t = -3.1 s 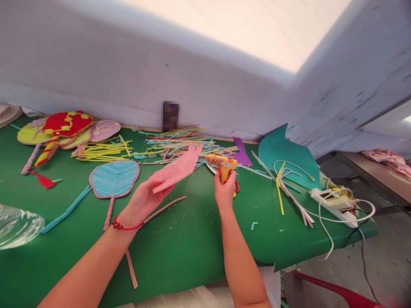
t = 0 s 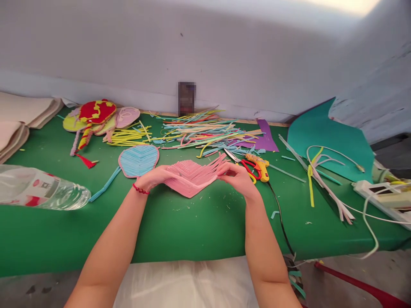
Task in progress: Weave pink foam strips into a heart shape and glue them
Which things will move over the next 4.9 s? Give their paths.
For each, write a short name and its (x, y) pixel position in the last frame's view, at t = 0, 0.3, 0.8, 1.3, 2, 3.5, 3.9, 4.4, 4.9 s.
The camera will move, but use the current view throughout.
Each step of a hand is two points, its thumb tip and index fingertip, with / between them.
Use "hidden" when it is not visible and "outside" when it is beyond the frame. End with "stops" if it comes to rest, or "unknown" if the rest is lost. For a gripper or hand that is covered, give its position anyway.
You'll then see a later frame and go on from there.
pink foam strip: (196, 188) (181, 205) (180, 204) (185, 202) (188, 200) (191, 199) stops
left hand: (183, 177)/(181, 178) (169, 167)/(170, 166) (170, 186)/(171, 184) (171, 191)/(172, 190) (182, 194)/(185, 191) (190, 198)/(190, 200) stops
right hand: (216, 177)/(219, 177) (211, 184)/(211, 188) (212, 186)/(210, 191) (216, 185)/(213, 190) (217, 182)/(217, 189) (217, 180)/(217, 186) (215, 182)/(213, 184) (213, 183)/(212, 185) (208, 186)/(206, 187)

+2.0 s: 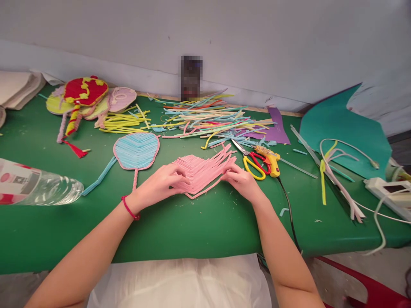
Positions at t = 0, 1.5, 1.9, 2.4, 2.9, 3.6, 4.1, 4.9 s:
left hand: (185, 189)/(188, 186) (194, 193)/(194, 195) (193, 193)/(193, 195) (195, 193)/(194, 195) (194, 193)/(194, 195) (194, 193)/(194, 195) (195, 193)/(194, 195) (189, 192)/(191, 191)
right hand: (224, 177)/(223, 183) (223, 174)/(223, 180) (222, 177)/(219, 178) (219, 177)/(218, 178) (213, 181)/(211, 181) (210, 184)/(208, 183) (199, 193)/(196, 193) (201, 191)/(199, 191)

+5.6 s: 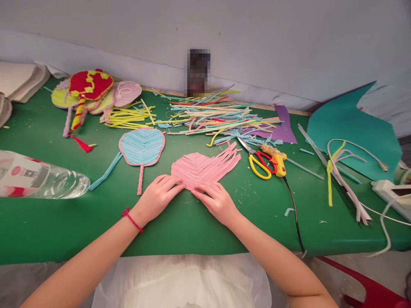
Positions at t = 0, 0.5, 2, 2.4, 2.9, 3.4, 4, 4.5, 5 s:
left hand: (176, 188)/(184, 186) (177, 189)/(185, 188) (189, 209)/(189, 192) (188, 208)/(189, 193) (188, 208)/(188, 193) (187, 208)/(187, 192) (188, 208)/(187, 191) (187, 208)/(186, 192) (182, 203)/(179, 188)

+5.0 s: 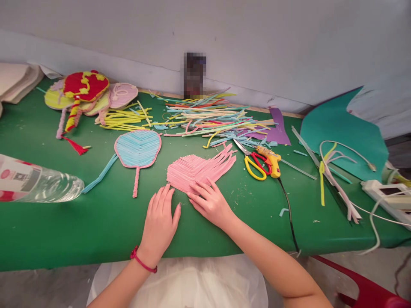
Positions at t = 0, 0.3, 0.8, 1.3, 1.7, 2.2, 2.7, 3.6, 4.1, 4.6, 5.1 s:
left hand: (178, 205)/(175, 189) (179, 206)/(176, 190) (181, 205)/(181, 189) (185, 207)/(188, 189) (195, 206)/(197, 186) (200, 207)/(204, 190) (201, 208)/(204, 189) (201, 209)/(205, 193) (212, 226)/(221, 205) unknown
right hand: (192, 200)/(188, 196) (192, 200)/(188, 196) (190, 199)/(187, 196) (207, 184)/(197, 176) (225, 175)/(220, 165) (217, 175)/(220, 161) (219, 173)/(219, 161) (213, 178)/(212, 165) (215, 176)/(214, 164) (202, 183)/(200, 168) (200, 147)/(196, 145)

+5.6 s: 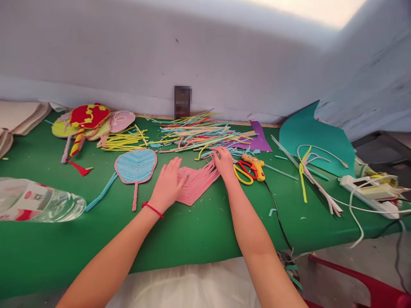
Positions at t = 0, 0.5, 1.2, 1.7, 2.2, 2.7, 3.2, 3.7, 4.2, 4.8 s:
pink woven heart: (194, 182) (195, 187) (192, 188) (192, 187) (192, 185) (185, 183) (187, 187) (205, 195) stops
pink foam strip: hidden hidden hidden hidden (187, 148) (187, 147) (228, 142) (211, 165) (202, 172) (209, 169)
left hand: (186, 176)/(184, 161) (181, 174)/(183, 169) (173, 173)/(170, 169) (169, 168)/(169, 163) (184, 178)/(186, 181) (184, 178)/(186, 182) (184, 172)/(186, 165) (186, 174)/(187, 166) (191, 179)/(192, 183) (194, 183)/(191, 192)
right hand: (214, 152)/(211, 149) (210, 169)/(214, 157) (216, 164)/(218, 165) (220, 162)/(222, 161) (198, 145)/(195, 142) (190, 142)/(188, 144) (239, 147)/(232, 144) (221, 158)/(215, 162) (194, 168)/(184, 171) (226, 155)/(213, 162)

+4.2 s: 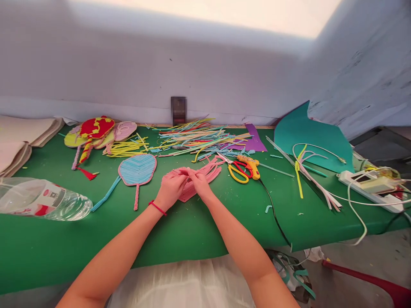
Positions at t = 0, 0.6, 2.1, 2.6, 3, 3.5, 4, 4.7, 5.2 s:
pink foam strip: (196, 171) (203, 168) (203, 151) (206, 154) (207, 168) (206, 172) (195, 154) (217, 158) (213, 172)
left hand: (187, 179)/(189, 183) (189, 183)/(188, 191) (187, 182)/(188, 188) (188, 184)/(187, 192) (190, 186)/(189, 193) (192, 186)/(189, 193) (192, 180)/(189, 190) (196, 182)/(189, 191) (199, 187)/(191, 196)
right hand: (188, 167)/(180, 171) (218, 155)/(207, 163) (192, 165)/(180, 170) (200, 160)/(190, 165) (212, 155)/(201, 165) (220, 154)/(206, 160) (188, 173)/(178, 185) (207, 158)/(194, 165) (228, 152)/(218, 156)

